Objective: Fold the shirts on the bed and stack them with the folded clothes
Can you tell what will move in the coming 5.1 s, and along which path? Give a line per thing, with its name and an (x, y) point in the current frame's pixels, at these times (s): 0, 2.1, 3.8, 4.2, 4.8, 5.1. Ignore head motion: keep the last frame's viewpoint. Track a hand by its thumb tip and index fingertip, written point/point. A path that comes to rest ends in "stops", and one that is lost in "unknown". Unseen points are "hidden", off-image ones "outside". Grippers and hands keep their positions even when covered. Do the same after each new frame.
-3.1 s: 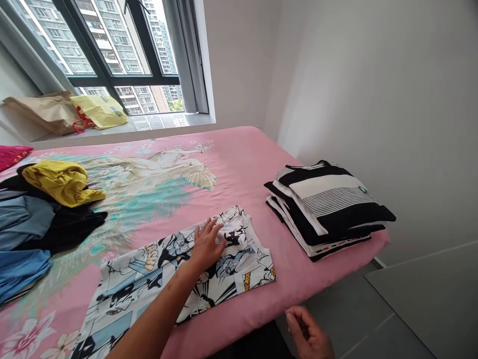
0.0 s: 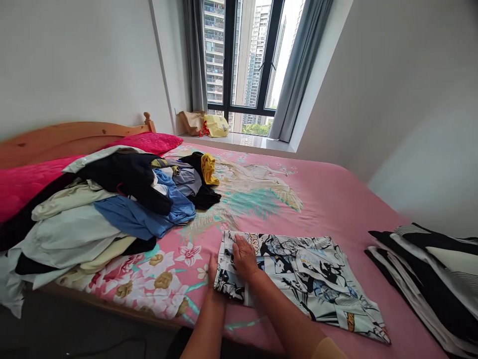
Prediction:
white comic-print T-shirt: (299, 277) (334, 270) (399, 334) (358, 310) (299, 298) (304, 302)
right hand: (234, 245)/(233, 237) (378, 263)/(352, 250) unknown

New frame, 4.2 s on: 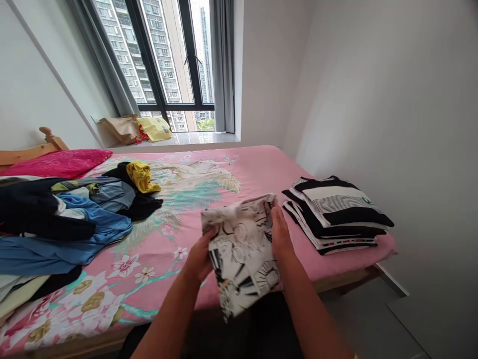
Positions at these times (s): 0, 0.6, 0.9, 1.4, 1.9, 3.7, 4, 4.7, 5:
white comic-print T-shirt: (242, 254) (221, 265) (223, 266) (224, 266) (225, 276) (223, 248) (225, 264) (227, 258) (227, 259)
left hand: (220, 230)/(231, 229) (197, 271)/(195, 259) (198, 294)/(192, 289) (198, 311)/(194, 321) (198, 318)/(190, 330) (178, 265)/(189, 244) (198, 287)/(197, 274) (196, 254)/(193, 262) (198, 254)/(194, 260)

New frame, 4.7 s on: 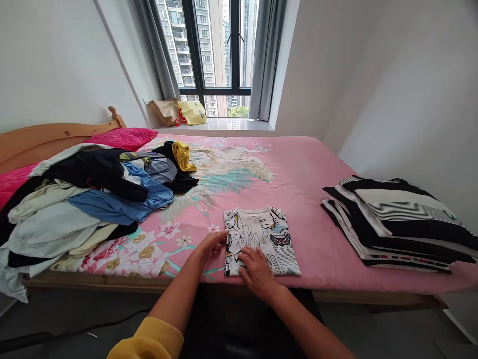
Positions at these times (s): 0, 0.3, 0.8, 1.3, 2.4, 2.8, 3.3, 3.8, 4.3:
left hand: (230, 231)/(226, 238) (231, 231)/(227, 236) (230, 217)/(229, 216) (225, 212)/(227, 209) (222, 209)/(222, 210) (226, 211)/(221, 213) (231, 217)/(237, 212) (241, 220)/(230, 210) (229, 223)/(219, 214)
right hand: (242, 266)/(238, 255) (239, 271)/(235, 255) (238, 275)/(235, 254) (288, 213)/(285, 212) (285, 209)/(287, 216) (286, 211)/(287, 216) (290, 206)/(288, 211) (272, 217)/(276, 210) (272, 218)/(280, 210)

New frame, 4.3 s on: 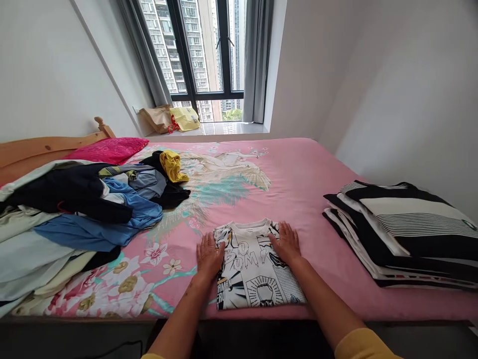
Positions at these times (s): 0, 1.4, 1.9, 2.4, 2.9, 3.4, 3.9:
white comic-print T-shirt: (255, 264) (258, 272) (251, 261) (405, 247) outside outside outside
left hand: (223, 243)/(212, 232) (231, 299)/(226, 299) (233, 268)/(233, 258) (308, 225)/(304, 207) (428, 191)/(414, 189) (438, 222)/(418, 220) (416, 198)/(406, 196)
right hand: (271, 234)/(279, 223) (287, 278)/(283, 273) unknown

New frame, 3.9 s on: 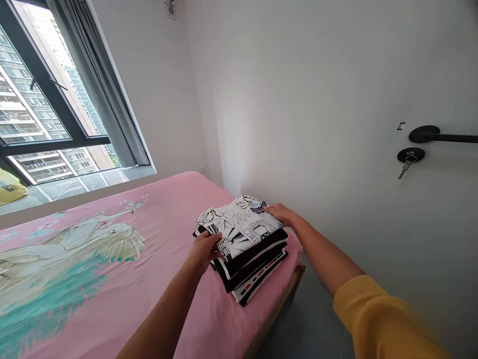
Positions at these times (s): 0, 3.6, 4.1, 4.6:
white comic-print T-shirt: (239, 225) (249, 223) stops

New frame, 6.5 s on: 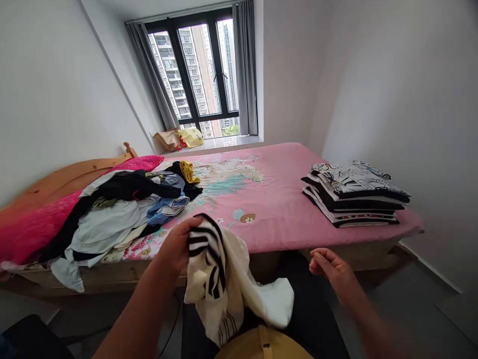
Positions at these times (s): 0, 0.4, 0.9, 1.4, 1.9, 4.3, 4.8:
cream shirt with black stripes: (228, 284) (230, 246) (243, 249) (249, 262) (250, 282) (297, 251) (260, 277)
left hand: (204, 218)/(207, 221) (191, 181)/(207, 180) (227, 206)/(227, 200) (221, 232)/(223, 225) (251, 259)/(245, 248) (253, 302)/(261, 293) (297, 320)/(294, 281)
right hand: (312, 254)/(309, 255) (277, 296)/(272, 283) (277, 265)/(276, 241) (310, 236)/(304, 232) (251, 252)/(246, 253) unknown

